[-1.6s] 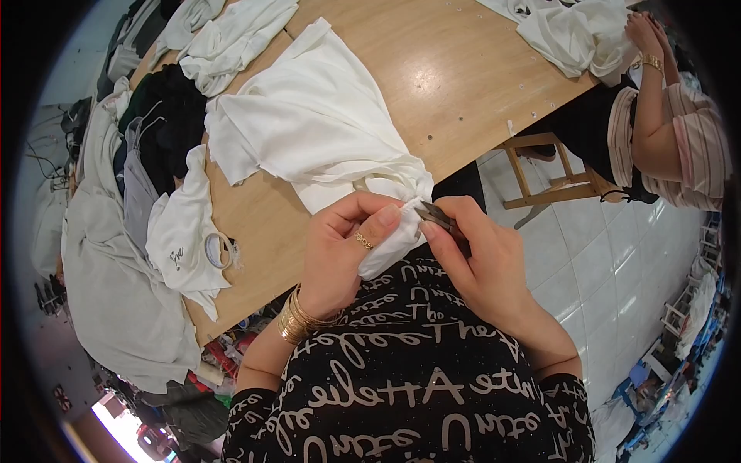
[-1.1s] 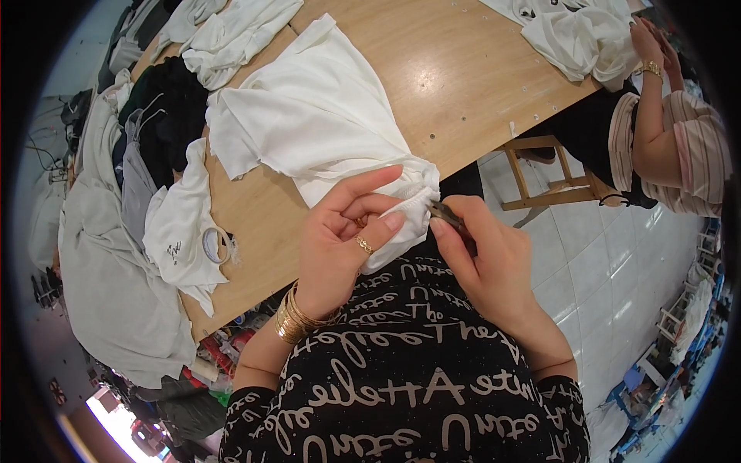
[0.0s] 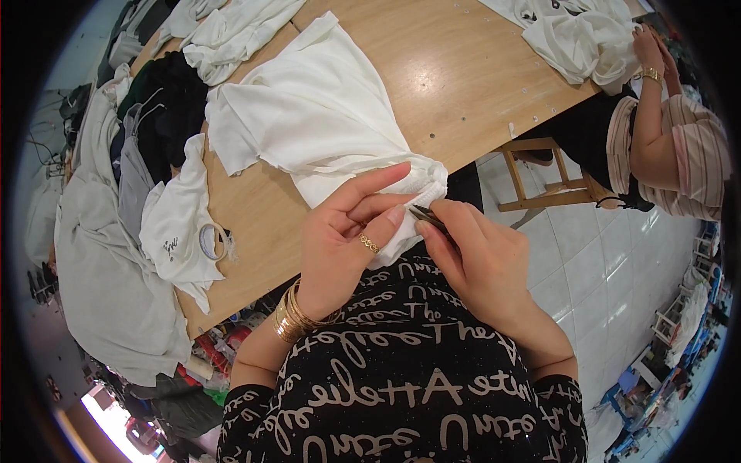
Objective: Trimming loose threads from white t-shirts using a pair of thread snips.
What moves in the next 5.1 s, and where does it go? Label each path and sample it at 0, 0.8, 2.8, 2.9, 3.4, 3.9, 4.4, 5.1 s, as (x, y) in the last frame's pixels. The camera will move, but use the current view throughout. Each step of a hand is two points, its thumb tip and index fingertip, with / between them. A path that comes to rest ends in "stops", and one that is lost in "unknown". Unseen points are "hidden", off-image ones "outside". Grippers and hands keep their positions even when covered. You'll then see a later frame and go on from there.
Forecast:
red-handled thread snips: (432, 220) (449, 217) (443, 212) (443, 211) (449, 229) (541, 191) (474, 211) (530, 188)
right hand: (426, 227)/(439, 220) (439, 222)/(449, 213) (430, 224)/(427, 217) (431, 221)/(426, 217) (438, 191)/(439, 224) (550, 148)/(538, 186) (452, 201)/(454, 185) (518, 188)/(521, 194)

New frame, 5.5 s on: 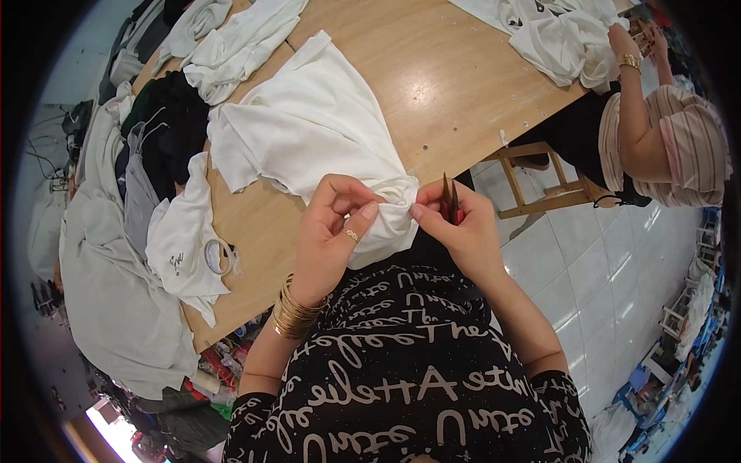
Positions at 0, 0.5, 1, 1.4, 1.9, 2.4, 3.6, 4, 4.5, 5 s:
red-handled thread snips: (450, 203) (456, 205) (439, 222) (428, 225) (429, 225) (426, 226) (431, 224) (430, 224) (430, 221) (434, 213)
left hand: (376, 210)/(365, 193) (386, 207)/(389, 205) stops
right hand: (410, 212)/(415, 210) (429, 206)/(440, 194) (424, 231)/(429, 222) (419, 235)/(426, 232) (420, 236)/(426, 230) (419, 235)/(424, 231) (421, 235)/(433, 234) (422, 236)/(431, 234) (415, 235)/(421, 232) (415, 227)/(425, 212)

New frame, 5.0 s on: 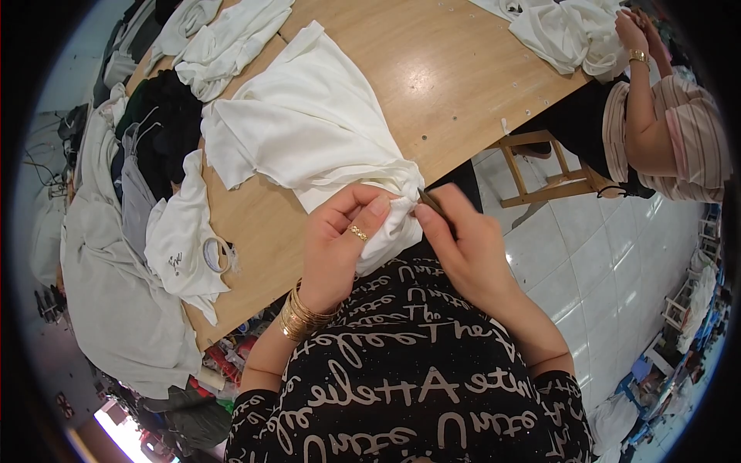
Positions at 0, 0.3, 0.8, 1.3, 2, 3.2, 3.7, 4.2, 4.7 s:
red-handled thread snips: (434, 207) (460, 189) (479, 186) (439, 229) (447, 239) (439, 240) stops
right hand: (415, 222)/(424, 206) (430, 200)/(435, 193) (441, 195)/(452, 182) (422, 239)/(431, 220) (429, 248)/(441, 230) (425, 252)/(435, 234) stops

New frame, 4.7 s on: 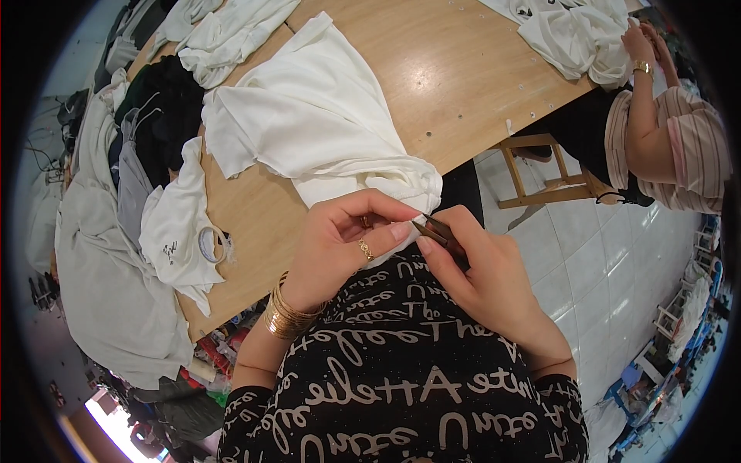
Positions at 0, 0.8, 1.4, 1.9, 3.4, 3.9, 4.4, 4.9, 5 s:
red-handled thread snips: (440, 235) (437, 236) (437, 234) (435, 233) (479, 205) (439, 229) (439, 226) (438, 212) (438, 210)
left hand: (404, 231)/(410, 217) (396, 222)/(404, 204) (396, 230)/(404, 206) (398, 230)/(389, 194) (392, 225)/(398, 210) (391, 224)/(401, 208) (390, 225)/(400, 209) (393, 221)/(404, 209) (393, 218)/(399, 210)
right hand: (426, 246)/(437, 231) (427, 248)/(437, 234) (427, 248)/(447, 240) (423, 244)/(441, 239) (445, 206)/(451, 191) (423, 237)/(426, 222) (425, 234)/(428, 218) (431, 221)/(422, 234) (431, 224)/(419, 238)

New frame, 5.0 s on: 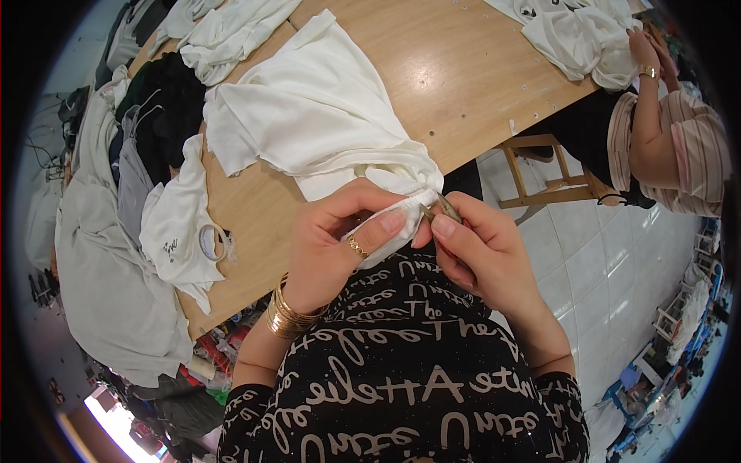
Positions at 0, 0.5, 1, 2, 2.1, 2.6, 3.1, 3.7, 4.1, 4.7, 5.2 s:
white t-shirt: (324, 120) (324, 120) (321, 120) (322, 119) (322, 119) (315, 117) (310, 117) stops
red-handled thread snips: (443, 212) (442, 217) (440, 207) (465, 234) (480, 234) (475, 224) (486, 211) (456, 219) (473, 204) (539, 210) (460, 208)
left hand: (398, 219)/(404, 211) (397, 219)/(403, 211) (399, 220)/(406, 204) (401, 217)/(409, 205) (400, 213)/(408, 203) (406, 210)/(412, 209) (391, 198)/(392, 195) (395, 202)/(399, 197) (402, 210)/(399, 202) (384, 185)/(382, 184) (406, 206)/(407, 200)
right hand: (437, 226)/(424, 240) (429, 229)/(424, 220) (424, 215)/(429, 219) (431, 218)/(433, 196) (441, 212)/(445, 197) (442, 207)/(440, 202) (454, 205)/(457, 197) (421, 204)/(432, 192) (430, 207)/(439, 206) (506, 225)/(512, 229) (431, 202)/(435, 190)

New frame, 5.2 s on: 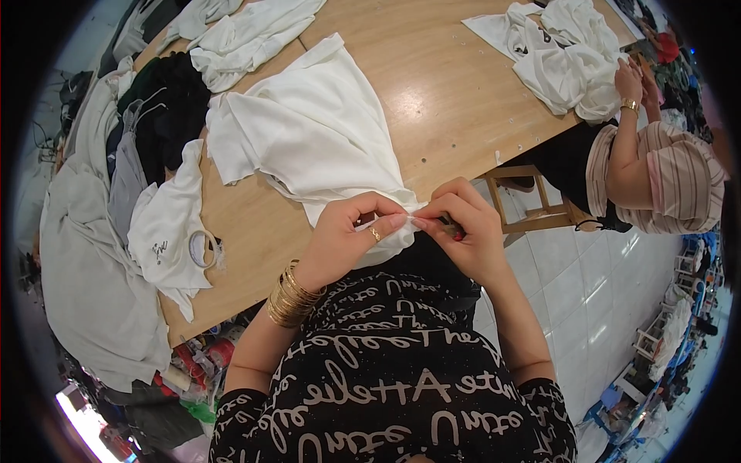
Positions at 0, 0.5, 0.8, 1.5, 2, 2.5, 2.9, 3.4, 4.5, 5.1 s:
white t-shirt: (316, 137) (317, 140) (319, 141) (321, 140) (321, 140) (322, 140) (324, 139) (320, 136) (317, 136) (301, 142)
red-handled thread snips: (450, 227) (589, 187) (457, 238) (478, 213) (573, 176) (566, 160) (585, 144) (566, 116) hidden hidden
left hand: (402, 223)/(402, 219) (389, 234)/(386, 228) (397, 238)/(396, 233) (390, 233)/(385, 231) (387, 224)/(384, 222) (408, 230)/(404, 225) (384, 205)/(384, 202) (435, 184)/(428, 190) (440, 147)/(433, 173) (356, 136)/(351, 141)
right hand: (424, 221)/(429, 210) (578, 183)/(569, 189) (436, 236)/(436, 207) (447, 208)/(453, 211) (556, 163)/(548, 179) (538, 145)/(521, 135) (560, 132)/(545, 126) (517, 103)/(504, 101) (425, 210)/(440, 206) (456, 171)/(459, 178)

